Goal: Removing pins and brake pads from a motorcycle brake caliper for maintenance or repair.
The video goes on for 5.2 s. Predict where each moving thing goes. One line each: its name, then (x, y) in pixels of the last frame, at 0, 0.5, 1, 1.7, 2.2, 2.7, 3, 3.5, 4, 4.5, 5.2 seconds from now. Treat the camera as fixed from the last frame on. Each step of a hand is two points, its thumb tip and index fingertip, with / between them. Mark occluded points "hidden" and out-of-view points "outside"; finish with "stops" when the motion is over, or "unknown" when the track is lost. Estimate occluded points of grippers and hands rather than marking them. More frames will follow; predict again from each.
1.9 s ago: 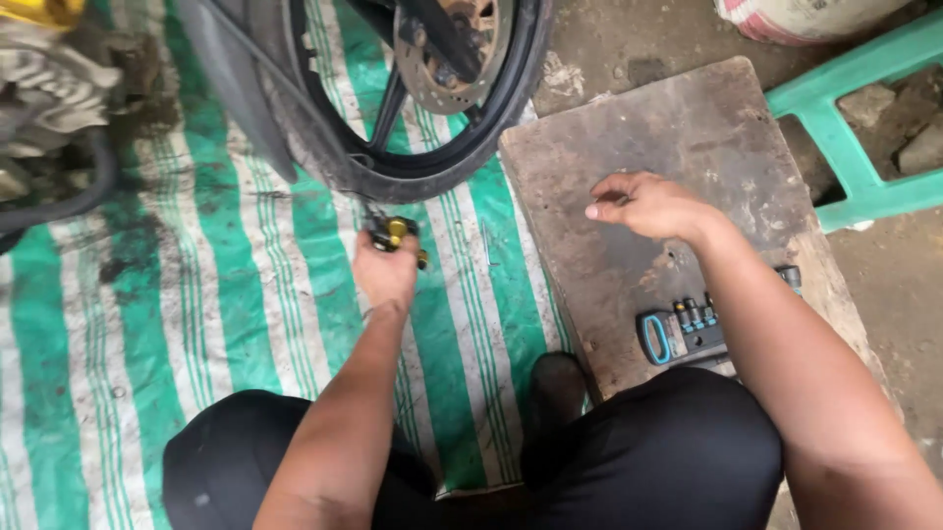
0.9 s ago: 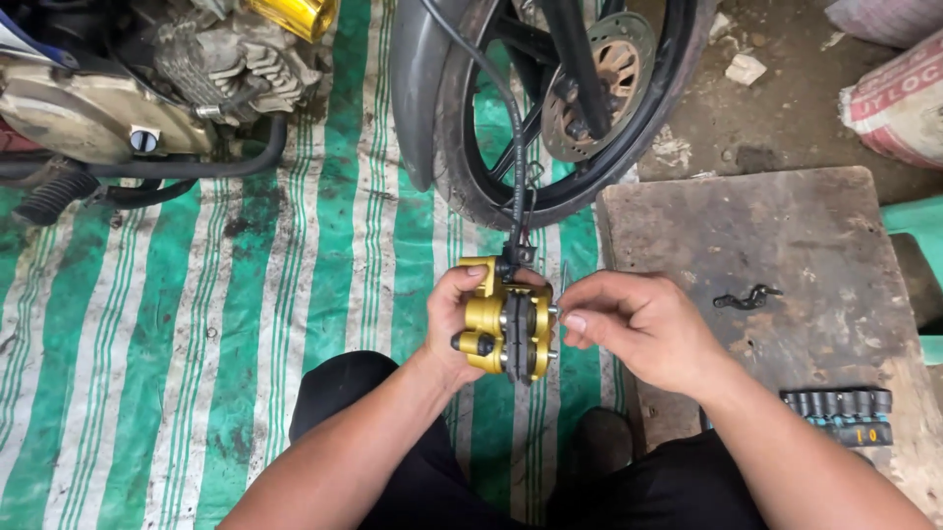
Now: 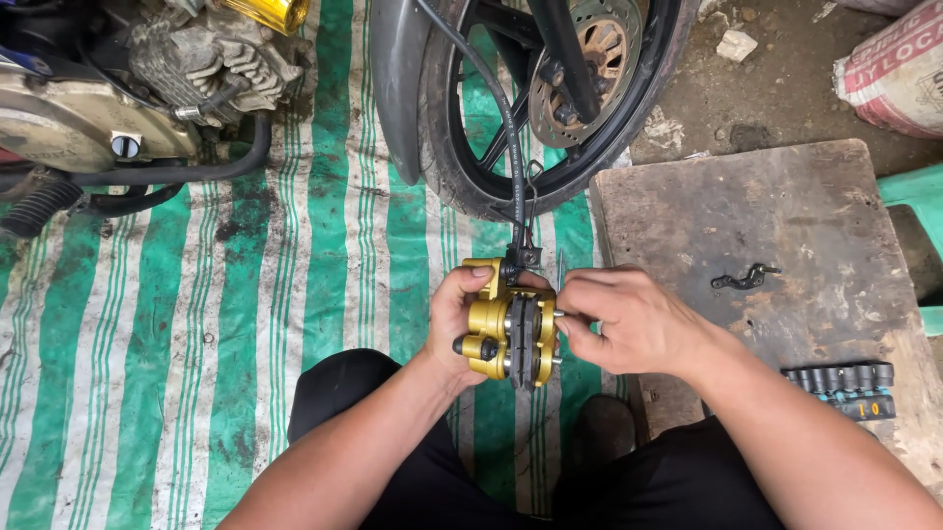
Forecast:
gold brake caliper: (507, 327) (506, 319) (493, 316) (494, 305) (507, 304) (497, 300) (485, 302) (492, 298) (512, 308) (498, 314) (505, 312)
silver pad retaining pin: (557, 312) (577, 297) (597, 282) hidden hidden hidden hidden hidden hidden hidden hidden
silver pad retaining pin: (556, 359) (554, 346) (542, 345) (545, 330) hidden hidden hidden (652, 272) (676, 264) (688, 260) (684, 270)
dark grey brake pad: (529, 342) (535, 331) (517, 336) (518, 322) (538, 320) (534, 313) (514, 313) (517, 305) (538, 320) (524, 327) (531, 325)
dark grey brake pad: (516, 340) (522, 331) (505, 336) (507, 323) (526, 321) (521, 315) (503, 313) (503, 306) (523, 321) stops
left hand: (481, 272)/(543, 274) (485, 265)/(542, 267) (474, 259)/(533, 262) (466, 248)/(523, 252) (480, 243)/(537, 248) (427, 322)/(509, 267) (529, 361)/(503, 301) (523, 344)/(518, 296) (546, 359)/(533, 306) (532, 363)/(508, 299) (537, 361)/(518, 299)
right hand: (561, 312)/(575, 324) (563, 302)/(569, 316) (612, 288)/(617, 296) (559, 341)/(551, 340) (558, 328)/(572, 354) (552, 322)/(571, 347) (541, 337)/(562, 364) (688, 282)/(658, 280) (775, 295)/(771, 294) (707, 262)/(704, 266) (706, 281)/(700, 274)

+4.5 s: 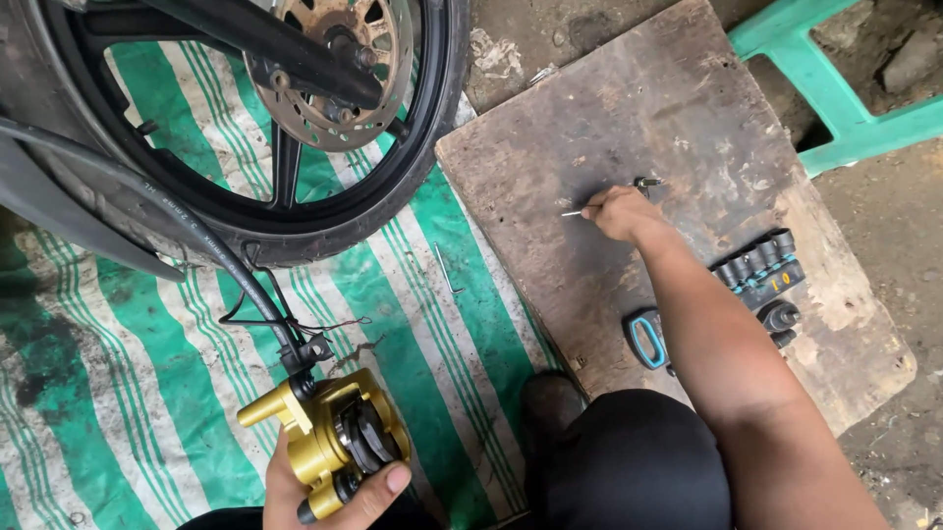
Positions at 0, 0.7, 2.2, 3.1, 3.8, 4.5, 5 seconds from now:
silver pad retaining pin: hidden hidden (575, 219) (567, 223) (567, 200) (593, 206) (611, 211)
right hand: (589, 210)/(590, 213) (595, 232)/(587, 224) (578, 230)/(578, 204) (565, 236)/(584, 234) (564, 207)/(570, 218) (560, 183)/(591, 184) (547, 240)/(539, 242)

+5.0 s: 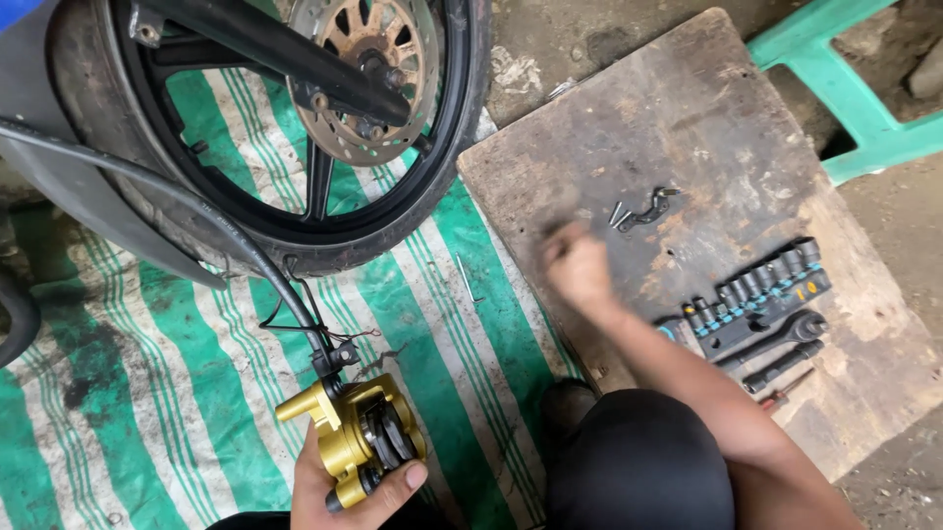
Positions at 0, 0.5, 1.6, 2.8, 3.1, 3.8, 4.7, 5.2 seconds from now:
gold brake caliper: (361, 434) (359, 426) (314, 490) (310, 490) (309, 495) (309, 496) (319, 483) (316, 493)
dark grey brake pad: (396, 434) (383, 429) outside (386, 514) (379, 499) (376, 487) hidden hidden
dark grey brake pad: (382, 443) (388, 402) (391, 438) (377, 437) (377, 441) (375, 439) (383, 431) (403, 474)
left hand: (416, 476)/(376, 412) (428, 480)/(389, 412) outside/(345, 470) outside/(340, 475) outside/(338, 480) outside/(336, 482) outside/(339, 457) outside/(339, 462)
right hand: (560, 252)/(551, 254) (563, 333)/(555, 313) outside/(329, 476) outside/(370, 400) outside/(364, 392) outside/(361, 380) outside/(337, 428) outside/(317, 494)

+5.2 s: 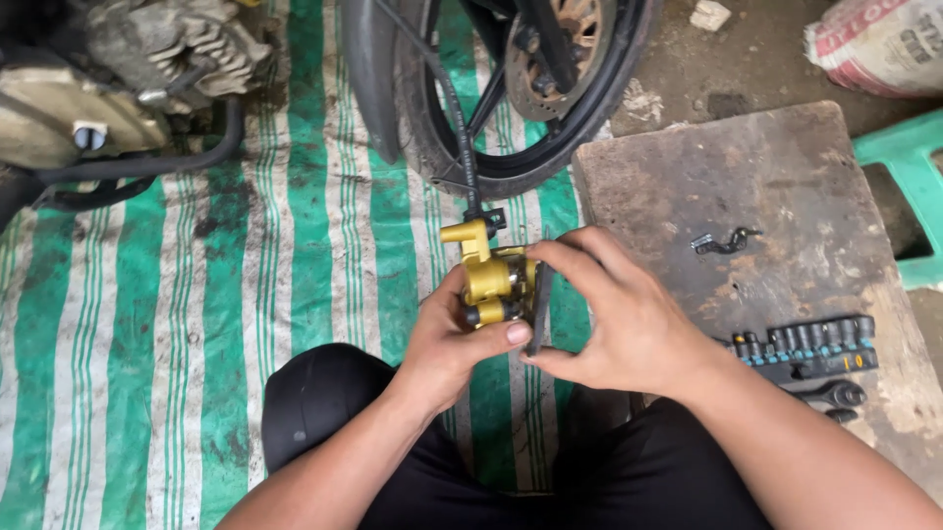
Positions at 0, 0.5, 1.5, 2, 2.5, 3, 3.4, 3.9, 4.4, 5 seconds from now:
gold brake caliper: (494, 281) (493, 282) (486, 272) (507, 261) (532, 267) (530, 278) (525, 278) (539, 285) (521, 292) (534, 297)
dark grey brake pad: (539, 308) (734, 269) (691, 303) stops
metal pad spring clip: hidden (510, 285) (502, 270) (523, 255) (552, 271) (548, 280) (541, 277) (560, 284) (544, 293) (558, 297)
left hand: (520, 335)/(510, 270) (514, 335)/(500, 278) (506, 327)/(504, 276) (519, 311)/(518, 255) (536, 320)/(547, 271) (537, 345)/(546, 270) (534, 342)/(536, 273) (536, 355)/(548, 278) (493, 359)/(540, 280) (521, 363)/(554, 278)
right hand: (538, 349)/(533, 250) (743, 297)/(742, 245) (744, 298)/(735, 284) (775, 307)/(746, 284) (582, 427)/(578, 394) (601, 330)/(586, 238) (575, 339)/(565, 242) (586, 350)/(570, 240) (568, 369)/(573, 247) (568, 351)/(576, 268)

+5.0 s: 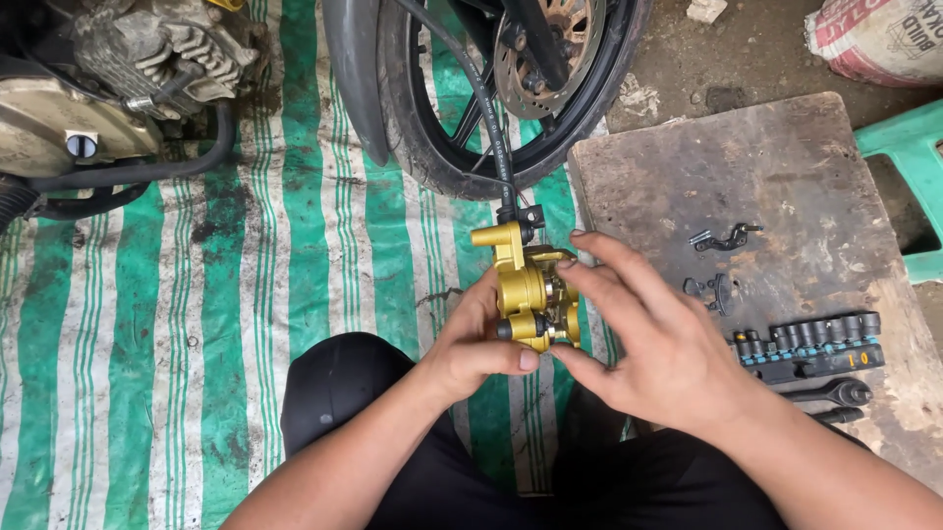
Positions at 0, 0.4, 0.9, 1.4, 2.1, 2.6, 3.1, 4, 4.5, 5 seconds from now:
gold brake caliper: (530, 296) (528, 297) (527, 297) (529, 295) (535, 298) (540, 301) (530, 295) (513, 287) (520, 282) (476, 286)
metal pad spring clip: (554, 294) (551, 302) (552, 303) (554, 299) (563, 300) (650, 260) (726, 225) (691, 270) stops
left hand: (519, 362)/(550, 275) (514, 364)/(545, 273) (511, 366)/(545, 276) (512, 364)/(543, 281) (523, 365)/(552, 282) (534, 370)/(557, 283) (521, 365)/(546, 283) (518, 350)/(522, 281) (494, 348)/(530, 270) (443, 340)/(481, 271)
right hand: (565, 348)/(571, 266) (554, 350)/(566, 270) (553, 357)/(563, 271) (554, 358)/(563, 272) (592, 326)/(567, 272) (579, 279)/(578, 283) (754, 214)/(737, 201) (729, 275)/(721, 266) (655, 260)/(631, 202) (534, 360)/(538, 232)

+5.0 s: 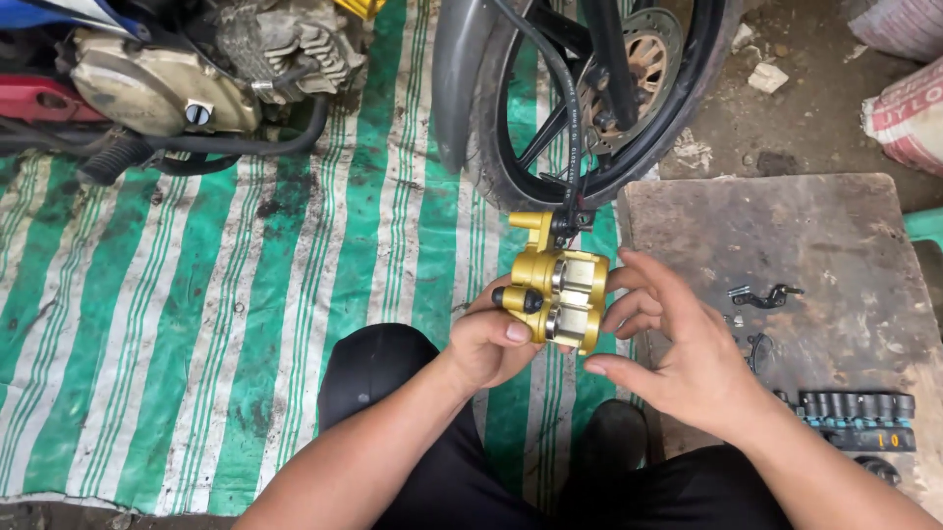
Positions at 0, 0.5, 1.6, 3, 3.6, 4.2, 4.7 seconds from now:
gold brake caliper: (556, 293) (572, 304) (547, 338) (551, 360) (559, 374) (563, 389) (563, 349)
left hand: (517, 339)/(562, 279) (542, 371)/(588, 291) (518, 337)/(577, 280) (503, 357)/(600, 299) (516, 371)/(619, 299) (518, 377)/(623, 330) (531, 344)/(611, 280)
right hand: (598, 374)/(625, 252) (599, 378)/(613, 267) (635, 363)/(613, 324) (599, 434)/(597, 375) (612, 449)/(612, 389) (644, 419)/(623, 405) (618, 417)/(615, 365)

